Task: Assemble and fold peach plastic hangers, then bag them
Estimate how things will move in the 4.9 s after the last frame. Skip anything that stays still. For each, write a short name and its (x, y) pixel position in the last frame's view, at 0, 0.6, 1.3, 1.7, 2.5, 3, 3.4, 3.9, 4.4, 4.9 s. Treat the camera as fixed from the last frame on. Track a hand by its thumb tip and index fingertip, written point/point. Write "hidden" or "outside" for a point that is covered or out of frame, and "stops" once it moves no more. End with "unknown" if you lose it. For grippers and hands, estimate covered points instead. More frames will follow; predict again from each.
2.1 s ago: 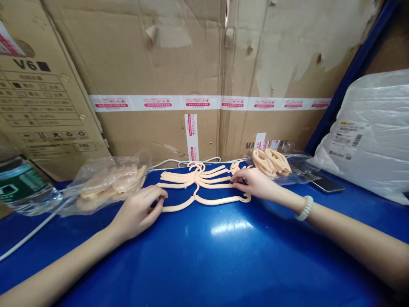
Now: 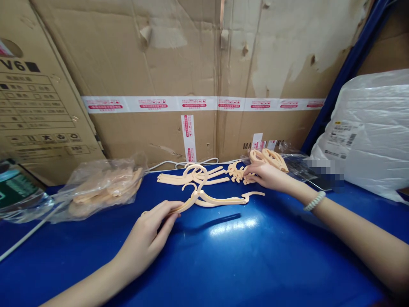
peach plastic hanger body: (199, 190) (197, 189) (194, 187) (191, 184) (192, 185) (192, 188) (193, 190) (193, 192) (193, 190) (194, 193)
small peach hanger clip arm: hidden hidden (248, 161) (247, 161) (245, 167) (239, 174) (239, 174) (244, 167) (239, 172) (241, 171)
left hand: (179, 214)/(187, 208) (179, 213)/(185, 208) (177, 210)/(183, 207) (174, 208)/(181, 203) (174, 208)/(178, 201) (173, 208)/(179, 203) (174, 208)/(181, 204) stops
right hand: (248, 176)/(243, 179) (247, 176)/(244, 178) (246, 170)/(242, 173) (251, 156)/(251, 156) (239, 181)/(242, 181) (238, 184)/(240, 184) (236, 187)/(240, 186) (234, 182)/(236, 184) (237, 185)/(242, 186) (235, 186)/(240, 187)

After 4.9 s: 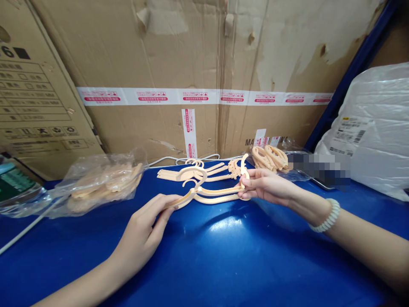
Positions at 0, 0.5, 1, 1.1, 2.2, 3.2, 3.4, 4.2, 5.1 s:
peach plastic hanger body: (195, 190) (190, 173) (190, 192) (190, 195) (193, 203) stops
small peach hanger clip arm: (243, 168) (250, 159) (252, 180) (253, 187) (251, 193) (253, 199) (253, 199) (254, 197) (256, 197)
left hand: (174, 206)/(184, 202) (170, 201)/(174, 193) (159, 203)/(158, 209) (160, 208)/(160, 213) (165, 215)/(171, 208) (165, 212)/(174, 211) unknown
right hand: (237, 183)/(242, 184) (240, 171)/(239, 167) (256, 181)/(251, 178) (256, 188)/(251, 185) (241, 202)/(238, 193) (248, 203)/(238, 192) (251, 204)/(242, 192) (250, 202)/(245, 194) (246, 174)/(242, 176)

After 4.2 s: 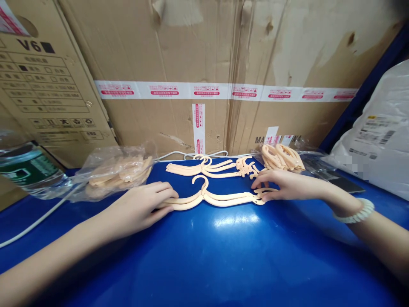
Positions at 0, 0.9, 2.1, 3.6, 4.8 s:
peach plastic hanger body: (203, 171) (203, 171) (203, 171) (203, 171) (215, 147)
right hand: (259, 200)/(253, 192) (255, 172)/(251, 173) (253, 173)/(249, 175) (244, 171)/(238, 171) (244, 163)/(247, 164)

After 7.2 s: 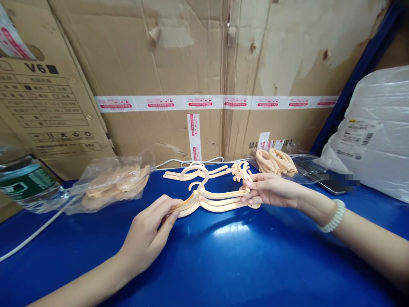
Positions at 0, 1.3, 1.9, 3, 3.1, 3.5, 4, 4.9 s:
peach plastic hanger body: (199, 193) (194, 176) (197, 210) (201, 210) (200, 210) (201, 209) (202, 206) (201, 203)
small peach hanger clip arm: (246, 173) (265, 160) (261, 206) (259, 203) (259, 203) (257, 204) (257, 201) (259, 195)
left hand: (178, 210)/(186, 208) (171, 199)/(173, 201) (165, 221)/(160, 226) (167, 215)/(163, 223) (167, 215)/(164, 220) (169, 218)/(180, 204) (172, 214)/(183, 207) (167, 201)/(177, 190)
right hand: (245, 185)/(246, 186) (256, 163)/(252, 165) (261, 205)/(263, 203) (258, 198)/(260, 196) (255, 197)/(253, 193) (242, 209)/(235, 194) (243, 206)/(238, 198) (254, 164)/(255, 166)

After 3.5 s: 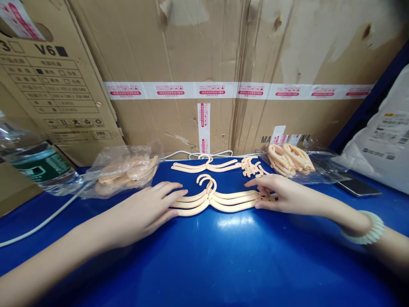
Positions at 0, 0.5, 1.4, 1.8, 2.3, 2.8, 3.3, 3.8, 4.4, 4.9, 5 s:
peach plastic hanger body: (207, 167) (207, 167) (207, 167) (207, 167) (207, 167) (207, 167) (207, 167) (207, 167) (207, 168) (207, 163) (209, 157)
small peach hanger clip arm: (268, 200) (268, 198) (271, 192) stops
left hand: (178, 209)/(189, 196) (181, 205)/(191, 198) (176, 192)/(186, 181) (176, 194)/(185, 185) (175, 191)/(184, 186) (175, 193)/(184, 188) (177, 175)/(185, 173) (191, 173)/(192, 167) (194, 172)/(195, 166) (195, 170)/(195, 165) (194, 168)/(193, 164)
right hand: (253, 205)/(245, 189) (254, 201)/(248, 193) (270, 158)/(269, 161) (273, 156)/(273, 159) (274, 158)/(273, 158) (271, 161)/(268, 164) (261, 166)/(255, 166) (257, 160)/(251, 161) (247, 170)/(245, 175) (249, 166)/(251, 172) (252, 159)/(253, 165)

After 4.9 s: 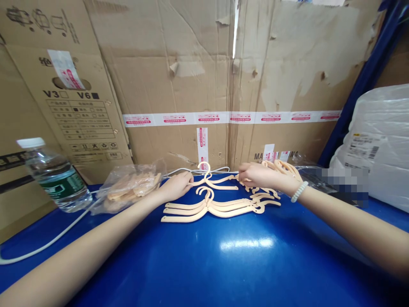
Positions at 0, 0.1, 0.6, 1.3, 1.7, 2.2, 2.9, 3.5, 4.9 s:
peach plastic hanger body: (206, 179) (207, 173) (203, 200) (205, 203) (204, 204) (204, 204) (203, 204) (205, 206) (209, 217)
small peach hanger clip arm: hidden (244, 177) (250, 184) (256, 185) (253, 188) (252, 188) (252, 188) (258, 185) (267, 212)
left hand: (196, 185)/(195, 181) (194, 183)/(193, 180) (187, 211)/(193, 210) (186, 214)/(194, 211) (186, 215)/(195, 211) (185, 215)/(195, 210) (186, 214)/(193, 211) (186, 218)/(196, 212) (184, 224)/(190, 228)
right hand: (243, 181)/(246, 186) (245, 175)/(247, 180) (256, 178)/(250, 178) (248, 201)/(251, 201) (246, 203)/(248, 206) (247, 204)/(250, 207) (247, 204)/(250, 206) (245, 201)/(252, 203) (269, 208)/(273, 208)

